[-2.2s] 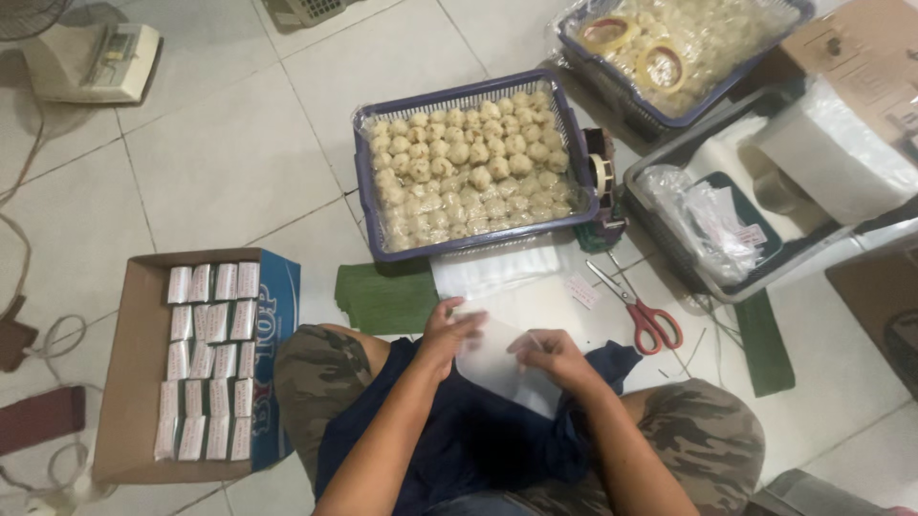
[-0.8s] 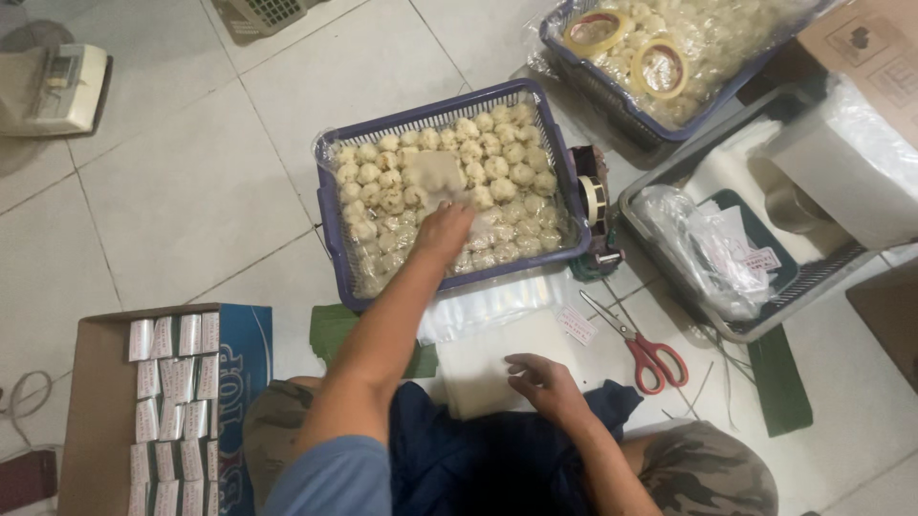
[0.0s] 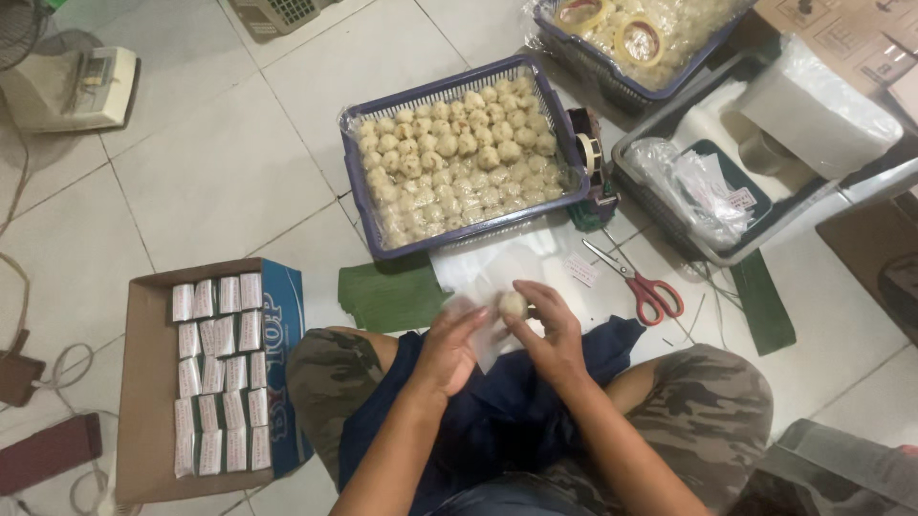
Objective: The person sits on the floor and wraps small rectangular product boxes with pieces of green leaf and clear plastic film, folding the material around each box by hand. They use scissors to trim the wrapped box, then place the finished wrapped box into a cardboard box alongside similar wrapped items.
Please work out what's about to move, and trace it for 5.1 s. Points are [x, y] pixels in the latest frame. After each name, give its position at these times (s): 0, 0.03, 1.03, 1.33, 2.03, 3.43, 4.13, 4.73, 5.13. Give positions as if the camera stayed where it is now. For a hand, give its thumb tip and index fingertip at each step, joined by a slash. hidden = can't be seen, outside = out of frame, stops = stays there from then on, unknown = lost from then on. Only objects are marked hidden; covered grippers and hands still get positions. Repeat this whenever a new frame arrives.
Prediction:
translucent white wrapping sheet: [488, 312] [486, 310] [447, 289] [473, 296] [508, 314] [474, 317] hidden hidden hidden
pale round food ball: [511, 304] [510, 305] [455, 295] hidden hidden hidden hidden hidden hidden
green banana leaf piece: [390, 294] [390, 294] [390, 294] [390, 294] [390, 294] [473, 303] [488, 287] [492, 288] [496, 300]
left hand: [483, 311]/[488, 298] [478, 315]/[483, 298] [468, 313]/[446, 276] [486, 317]/[487, 287] [490, 316]/[493, 309] [436, 304]/[483, 284] [484, 299]/[472, 274] [493, 311]/[476, 284] [495, 319]/[494, 282]
right hand: [504, 317]/[513, 282] [503, 320]/[511, 284] [471, 334]/[484, 288] [480, 326]/[487, 293] [519, 313]/[514, 300] [482, 324]/[492, 301] [503, 305]/[515, 289] [492, 340]/[498, 295] [509, 331]/[508, 300]

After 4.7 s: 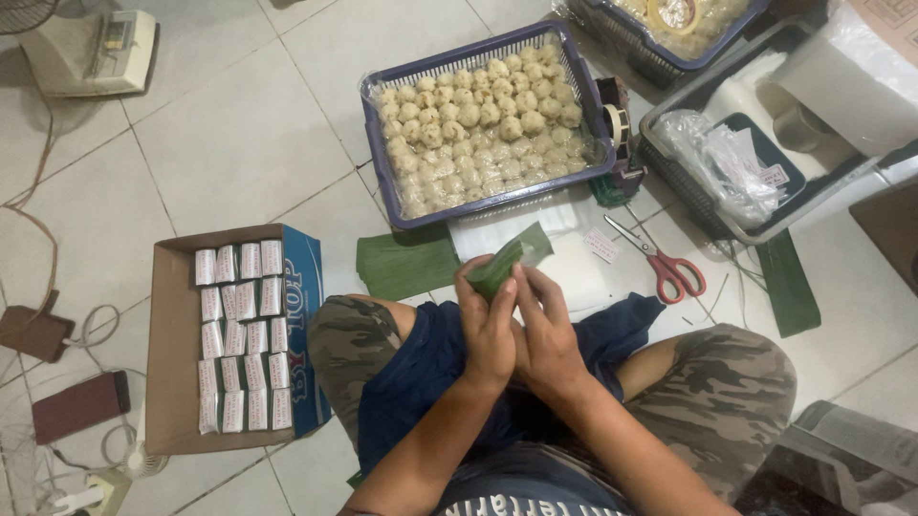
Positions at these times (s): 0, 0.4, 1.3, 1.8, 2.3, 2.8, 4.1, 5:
green banana leaf piece: [509, 262] [512, 275] [515, 270] [526, 285] [525, 238] [528, 232] [492, 303] [501, 289]
clear plastic film: hidden hidden hidden [510, 232] [480, 252] [433, 253] [492, 304] [500, 290]
left hand: [509, 286]/[492, 259] [512, 293]/[511, 256] [521, 265]/[505, 254] [527, 271]/[523, 269] [455, 250]/[446, 257] [406, 248]/[399, 246] [502, 294]/[489, 282] [511, 280]/[506, 264]
right hand: [508, 314]/[516, 268] [525, 306]/[524, 275] [532, 275]/[538, 261] [536, 287]/[538, 265] [531, 237]/[539, 229] [534, 226]/[543, 222] [553, 271]/[553, 267] [609, 261]/[612, 249]

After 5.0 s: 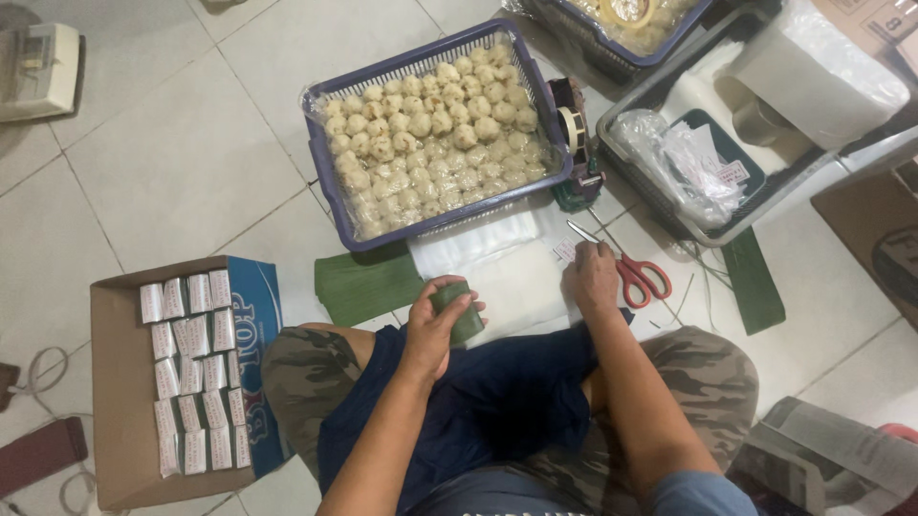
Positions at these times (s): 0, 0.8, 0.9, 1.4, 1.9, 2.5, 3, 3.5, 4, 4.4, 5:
green banana leaf piece: [458, 310] [458, 308] [458, 307] [457, 305] [458, 307] [454, 304] [444, 316] [432, 328] [420, 308] [462, 305] [498, 294]
clear plastic film: [458, 310] [458, 308] [458, 307] [457, 305] [458, 307] [454, 304] [445, 315] [433, 328] [420, 307] [463, 305] [498, 294]
small printed paper label: [565, 255] [565, 255] [565, 255] [566, 259] [577, 256] [576, 261] [465, 403] [441, 324] [425, 325] hidden hidden
left hand: [468, 299]/[463, 281] [467, 295]/[454, 265] [468, 294]/[454, 264] [469, 293]/[454, 264] [470, 294]/[457, 268] [469, 293]/[459, 272] [452, 304]/[437, 263] [449, 316]/[424, 258] [441, 299]/[421, 272] [465, 301]/[459, 278] [476, 280]/[482, 279]
right hand: [575, 263]/[578, 251] [567, 265]/[576, 256] [567, 264]/[576, 256] [574, 259]/[580, 258] [585, 259]/[593, 240] [594, 254]/[594, 245] [479, 364]/[474, 362] [465, 304]/[466, 291] [437, 351]/[453, 295] [484, 316]/[477, 280] [603, 172]/[602, 176]

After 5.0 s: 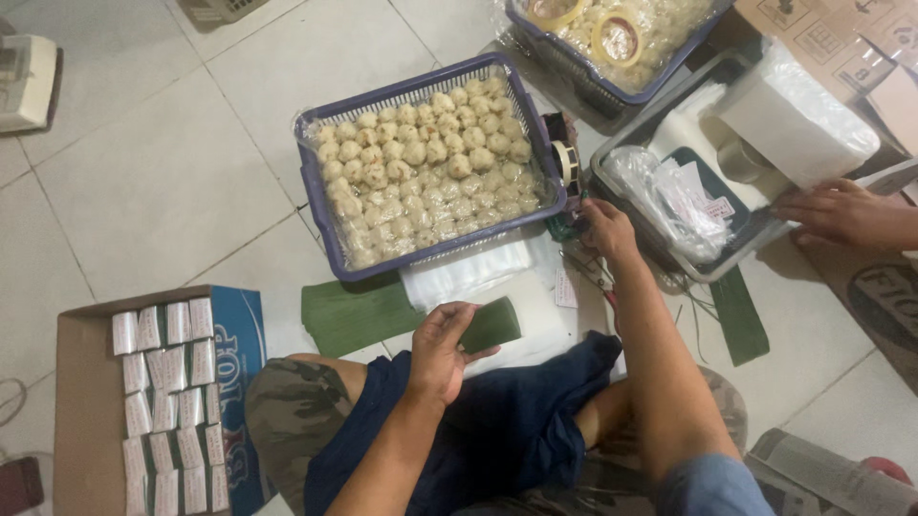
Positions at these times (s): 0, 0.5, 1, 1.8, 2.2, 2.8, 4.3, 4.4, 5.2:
green banana leaf piece: [489, 325] [492, 313] [496, 309] [454, 344] [148, 365] hidden hidden hidden hidden
clear plastic film: [489, 325] [492, 310] [496, 309] [453, 343] [148, 365] hidden hidden hidden hidden
small printed paper label: hidden hidden hidden [455, 335] [147, 364] hidden hidden hidden hidden
translucent white wrapping sheet: hidden hidden hidden hidden [509, 313] [509, 313] [490, 317] [489, 317] [479, 318]
left hand: [467, 311]/[473, 310] [480, 315]/[473, 304] [499, 331]/[488, 324] [454, 372]/[435, 334] [178, 354]/[147, 366] [197, 330]/[171, 343] [437, 320]/[425, 315] [434, 320]/[425, 310] [450, 328]/[439, 325]
right hand: [590, 202]/[588, 206] [588, 227]/[588, 226] [558, 275]/[556, 267] [472, 352]/[468, 292] [445, 352]/[441, 316] [441, 375]/[442, 349] [555, 317]/[561, 304] [554, 318]/[560, 305] [513, 327]/[514, 312]

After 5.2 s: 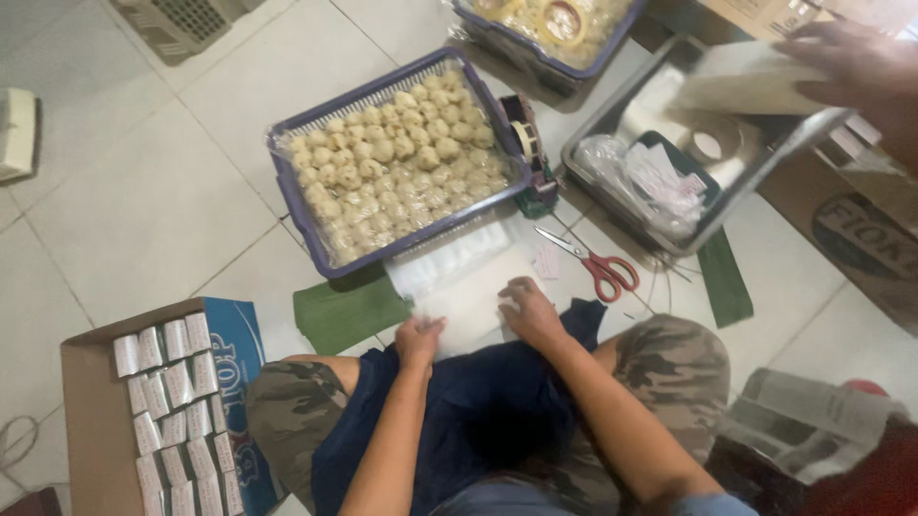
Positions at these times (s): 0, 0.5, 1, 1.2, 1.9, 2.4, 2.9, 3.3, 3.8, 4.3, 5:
translucent white wrapping sheet: [470, 305] [372, 75] [461, 175] [455, 177] [391, 68] [431, 125] [462, 250] [466, 307] [435, 306] [433, 300] [444, 303]
pale round food ball: hidden hidden hidden hidden hidden [442, 163] [476, 262] [470, 293] [427, 313] hidden hidden
left hand: [444, 319]/[433, 318] [383, 125]/[385, 95] [451, 177]/[433, 165] [447, 183]/[433, 154] [386, 89]/[404, 62] [424, 183]/[432, 181] [467, 262]/[460, 250] [427, 294]/[452, 278] [395, 313]/[401, 269] [461, 315]/[439, 269] [450, 298]/[450, 283]
right hand: [503, 309]/[503, 295] [506, 309]/[504, 298] [501, 315]/[501, 306] [499, 314]/[499, 305] [498, 316]/[497, 306] [497, 319]/[497, 309] [480, 282]/[495, 237] [475, 308]/[486, 263] [450, 316]/[448, 298] [451, 335]/[461, 286] [461, 324]/[466, 286]

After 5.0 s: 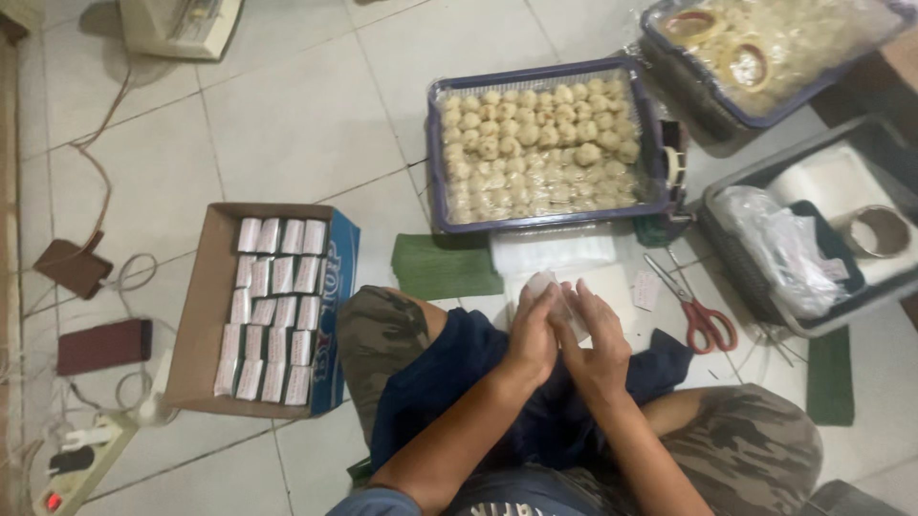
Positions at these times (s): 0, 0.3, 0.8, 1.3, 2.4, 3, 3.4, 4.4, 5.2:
translucent white wrapping sheet: [546, 294] [558, 310] [530, 329] [594, 306] hidden hidden hidden hidden hidden
green banana leaf piece: [446, 267] [446, 267] [453, 270] [451, 271] [585, 289] [567, 294] [550, 326] [590, 320] [560, 298]
clear plastic film: hidden hidden hidden hidden hidden [558, 249] [558, 249] [486, 256] [559, 295]
left hand: [550, 292]/[551, 279] [522, 290]/[517, 276] [424, 270]/[419, 265] [445, 253]/[443, 254] [575, 304]/[563, 261] [558, 301]/[551, 269] [543, 317]/[535, 307] [460, 249]/[454, 250] [553, 298]/[551, 270]
right hand: [560, 319]/[584, 284] [574, 307]/[562, 297] [541, 339]/[534, 323] [599, 315]/[603, 295] [583, 306]/[611, 271] [571, 308]/[575, 289] [556, 332]/[563, 318] [590, 322]/[594, 307] [577, 297]/[575, 292]

